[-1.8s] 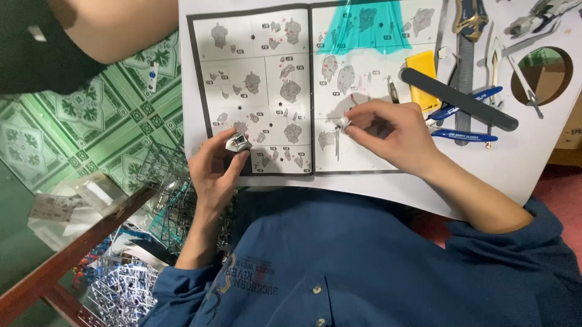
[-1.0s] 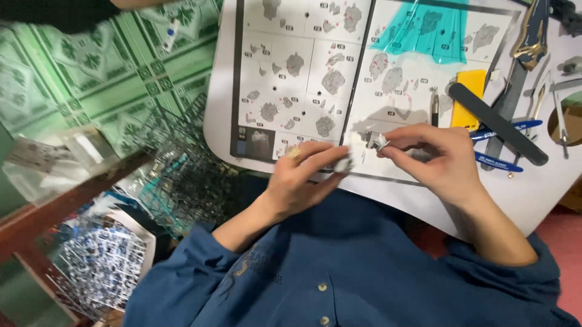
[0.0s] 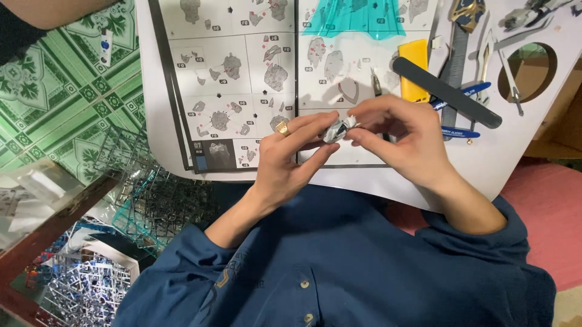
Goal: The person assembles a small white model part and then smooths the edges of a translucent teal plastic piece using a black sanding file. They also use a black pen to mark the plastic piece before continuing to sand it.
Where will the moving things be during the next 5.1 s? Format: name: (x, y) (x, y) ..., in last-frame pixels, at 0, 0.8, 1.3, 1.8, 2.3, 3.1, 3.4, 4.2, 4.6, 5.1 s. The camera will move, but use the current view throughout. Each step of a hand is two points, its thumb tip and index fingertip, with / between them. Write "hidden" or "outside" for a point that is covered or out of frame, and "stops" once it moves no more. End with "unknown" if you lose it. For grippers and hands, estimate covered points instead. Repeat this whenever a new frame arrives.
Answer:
white model torso: (335, 133) (336, 137) (341, 144) (344, 153) (342, 153) (343, 160) (346, 165) (347, 165) (346, 166) (351, 171)
small white and gold model head: (350, 123) (357, 133) (360, 138) (366, 148) (364, 149) (367, 158) (374, 162) (375, 165) (372, 165) (380, 169)
left hand: (333, 147)/(335, 114) (336, 155)/(338, 118) (340, 159)/(344, 125) (343, 170)/(348, 135) (341, 170)/(348, 133) (342, 178)/(350, 136) (344, 184)/(351, 144) (344, 184)/(352, 146) (345, 184)/(354, 146) (349, 191)/(354, 150)
right hand: (355, 135)/(355, 117) (360, 142)/(361, 127) (363, 154)/(370, 136) (361, 154)/(375, 151) (365, 149)/(371, 133) (373, 156)/(380, 148) (379, 158)/(386, 150) (379, 167)/(385, 157) (377, 165)/(383, 159) (385, 170)/(391, 161)

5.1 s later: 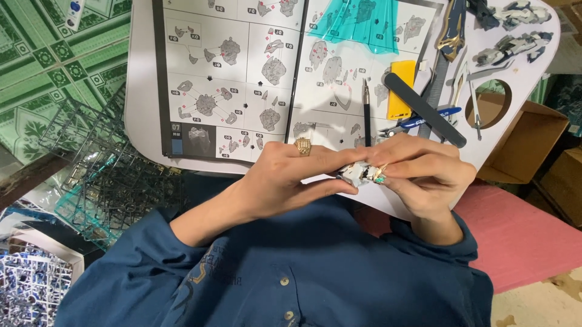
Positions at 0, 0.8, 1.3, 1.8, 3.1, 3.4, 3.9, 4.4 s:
white model torso: (356, 174) (352, 174) (352, 135) (362, 130) (359, 135) stops
small white and gold model head: (376, 174) (368, 172) (368, 128) (375, 120) (373, 129) (373, 127) (375, 132) (380, 129)
left hand: (350, 193)/(363, 153) (343, 190)/(358, 152) (361, 149)/(355, 117) (363, 145)/(360, 112) (358, 153)/(364, 121) (356, 156)/(361, 120) (354, 158)/(360, 125) (332, 142)/(336, 118)
right hand: (381, 176)/(388, 168) (370, 173)/(380, 162) (376, 147)/(375, 136) (379, 141)/(382, 123) (373, 134)/(377, 119) (374, 130)/(378, 121) (381, 135)/(384, 124) (381, 132)/(377, 119)

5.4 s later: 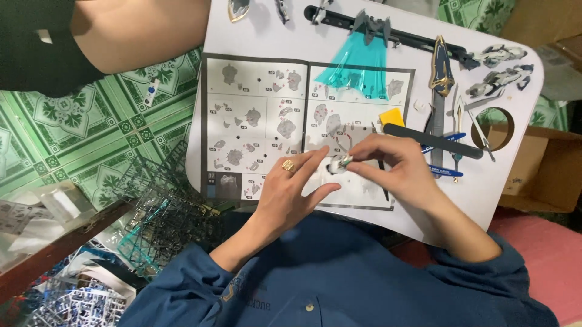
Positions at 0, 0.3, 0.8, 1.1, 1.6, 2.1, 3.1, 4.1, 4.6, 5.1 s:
white model torso: (335, 165) (294, 152) (276, 151) (278, 150) (273, 141) (270, 126) (296, 84) (307, 88) stops
small white and gold model head: (346, 161) (317, 154) (276, 143) (278, 141) (273, 132) (278, 118) hidden (315, 81) stops
translucent teal plastic cape: (359, 68) (359, 68) (359, 68) (355, 65) (383, 82) (404, 147) (425, 184) (351, 232) (365, 225) (372, 223)
dark gray winged model part: (371, 26) (371, 26) (371, 26) (375, 27) (404, 30) (427, 102) (426, 136) (300, 127) (338, 145) (330, 135)
left hand: (333, 186)/(325, 151) (303, 167)/(299, 136) (288, 163)/(283, 138) (287, 164)/(286, 137) (281, 150)/(272, 122) (281, 135)/(271, 109) (303, 86)/(297, 48) (314, 141)/(301, 129) (340, 152)/(335, 136) (339, 174)/(348, 167)
right hand: (353, 170)/(352, 157) (347, 138)/(343, 118) (374, 48)/(391, 17) (370, 46)/(385, 17) (399, 50)/(410, 20) (419, 117)/(444, 78) (417, 162)/(456, 87) (363, 230)/(360, 234) (379, 227)/(372, 230) (385, 222)/(379, 222)

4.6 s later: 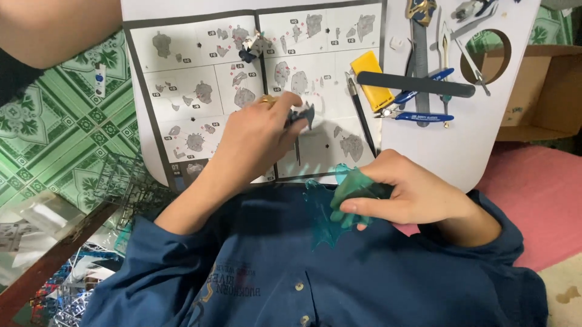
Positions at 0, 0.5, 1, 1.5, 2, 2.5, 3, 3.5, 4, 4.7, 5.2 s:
translucent teal plastic cape: (336, 205) (345, 202) (338, 194) (331, 194) (305, 176) (320, 205) (326, 221) (324, 229) stops
dark gray winged model part: (301, 116) (290, 103) stops
black sanding file: (416, 84) (416, 84) (416, 84) (416, 84) (410, 79) (413, 119) (390, 160) (395, 157) (387, 165) (395, 154) (390, 164)
left hand: (302, 124)/(294, 107) (296, 155)/(306, 145) (318, 192)/(319, 172) (297, 167)/(300, 147) (278, 161)/(284, 157) (292, 174)/(292, 183) (302, 183)/(304, 190) (300, 182)/(297, 193) (299, 180)/(297, 191) (300, 181)/(301, 193) (297, 179)/(302, 190)
right hand: (349, 209)/(342, 212) (355, 201)/(350, 202) (350, 195)/(345, 192) (339, 197)/(335, 196) (413, 89)/(417, 67) (388, 122)/(399, 100) (367, 168)/(368, 149) (364, 165)/(373, 147) (364, 170)/(362, 153) (360, 164)/(364, 148) (360, 171)/(361, 151)

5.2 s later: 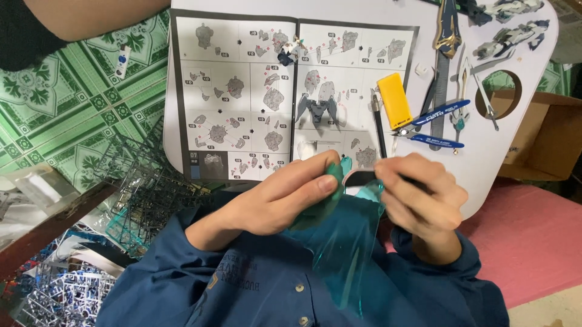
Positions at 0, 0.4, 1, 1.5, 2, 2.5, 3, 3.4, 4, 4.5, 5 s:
translucent teal plastic cape: (344, 233) (344, 233) (344, 227) (336, 217) (340, 217) (337, 217) (336, 220) (331, 221) (335, 221) (334, 223) (333, 226)
black sanding file: (400, 180) (395, 176) (395, 179) (395, 172) (401, 165) (399, 169) (402, 162) (392, 177) (400, 169) (400, 171) (396, 182)
left hand: (332, 180)/(331, 192) (331, 179)/(330, 189) (331, 175)/(337, 182) (327, 166)/(327, 183) (331, 165)/(329, 180) (331, 164)/(332, 181) (333, 162)/(331, 181) (332, 164)/(341, 179) (334, 165)/(341, 179) (333, 167)/(337, 182) (330, 168)/(346, 178)
right hand: (382, 181)/(389, 162) (380, 182)/(386, 165) (376, 176)/(384, 164) (370, 173)/(377, 159) (376, 166)/(382, 152) (377, 166)/(385, 156) (378, 162)/(387, 149) (376, 172)/(384, 160) (380, 168)/(389, 156) (379, 166)/(389, 155) (379, 170)/(388, 160)

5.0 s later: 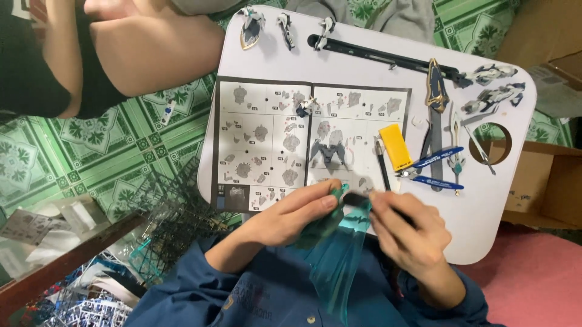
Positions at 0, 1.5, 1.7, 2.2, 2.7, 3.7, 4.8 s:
translucent teal plastic cape: (334, 250) (337, 245) (335, 241) (335, 241) (333, 238) (331, 246) (325, 245)
black sanding file: (387, 211) (383, 208) (385, 209) (383, 207) (382, 199) (384, 206) (371, 211)
left hand: (330, 199)/(345, 208) (330, 194)/(347, 187) (333, 194)/(350, 194) (332, 194)/(351, 194) (330, 189)/(342, 195) (327, 196)/(329, 207) (323, 193)/(327, 203)
right hand: (374, 203)/(380, 193) (371, 205)/(374, 195) (375, 204)/(380, 194) (371, 203)/(376, 194) (367, 198)/(373, 190) (371, 207)/(373, 196) (368, 206)/(368, 197)

